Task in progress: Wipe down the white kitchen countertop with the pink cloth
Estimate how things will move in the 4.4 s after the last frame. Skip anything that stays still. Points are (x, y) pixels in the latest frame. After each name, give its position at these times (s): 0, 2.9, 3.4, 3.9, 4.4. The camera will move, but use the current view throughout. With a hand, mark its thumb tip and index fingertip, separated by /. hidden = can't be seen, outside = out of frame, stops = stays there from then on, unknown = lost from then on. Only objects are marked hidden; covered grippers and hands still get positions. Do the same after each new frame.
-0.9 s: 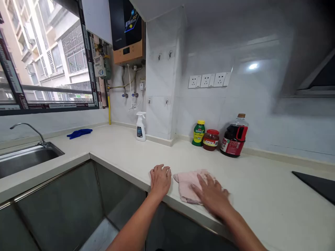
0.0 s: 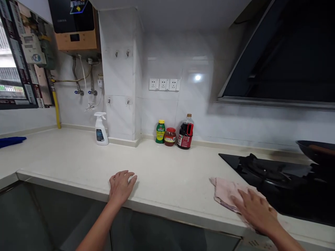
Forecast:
pink cloth: hidden (207, 152) (227, 179) (297, 248) (223, 200)

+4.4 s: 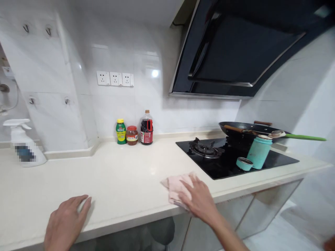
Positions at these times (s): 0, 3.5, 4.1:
pink cloth: (180, 189) (85, 179) (151, 155)
right hand: (180, 195)/(180, 182) (81, 182)/(84, 174) (149, 154)/(151, 153)

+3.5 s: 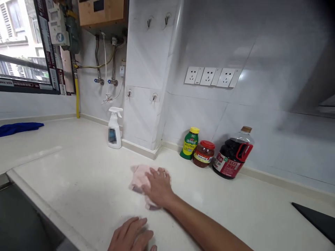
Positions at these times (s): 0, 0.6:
pink cloth: (147, 183) (237, 197)
right hand: (144, 186)/(146, 175) (237, 196)/(235, 191)

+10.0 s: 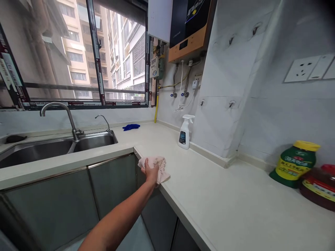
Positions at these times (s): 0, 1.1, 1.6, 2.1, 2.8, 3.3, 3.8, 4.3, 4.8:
pink cloth: (156, 168) (153, 182) (187, 201) outside (177, 197) (188, 209) hidden hidden outside
left hand: (156, 165)/(147, 157) (151, 181)/(145, 167) (187, 206)/(185, 196) outside (169, 203)/(175, 188) (179, 211)/(184, 199) outside unknown

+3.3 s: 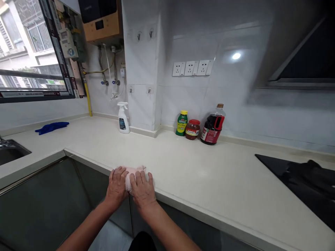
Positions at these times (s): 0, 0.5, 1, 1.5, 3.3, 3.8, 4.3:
pink cloth: (133, 178) (227, 217) (280, 232) (165, 197) hidden outside (189, 201)
left hand: (127, 185)/(129, 173) (216, 220)/(220, 211) (271, 242)/(278, 236) (160, 206)/(159, 189) (188, 200)/(198, 204) (186, 195)/(192, 198) (188, 189)/(186, 184)
right hand: (133, 185)/(131, 175) (235, 238)/(231, 215) outside/(286, 233) (162, 195)/(162, 186) unknown

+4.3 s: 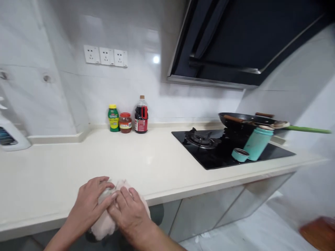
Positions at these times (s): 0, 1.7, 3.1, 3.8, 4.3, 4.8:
pink cloth: (115, 208) hidden (189, 162) (150, 163) (186, 163) (153, 142)
left hand: (113, 195)/(114, 189) (115, 194)/(114, 188) (122, 186)/(124, 177) (120, 171)/(123, 167) (118, 174)/(121, 169) (121, 169)/(122, 166)

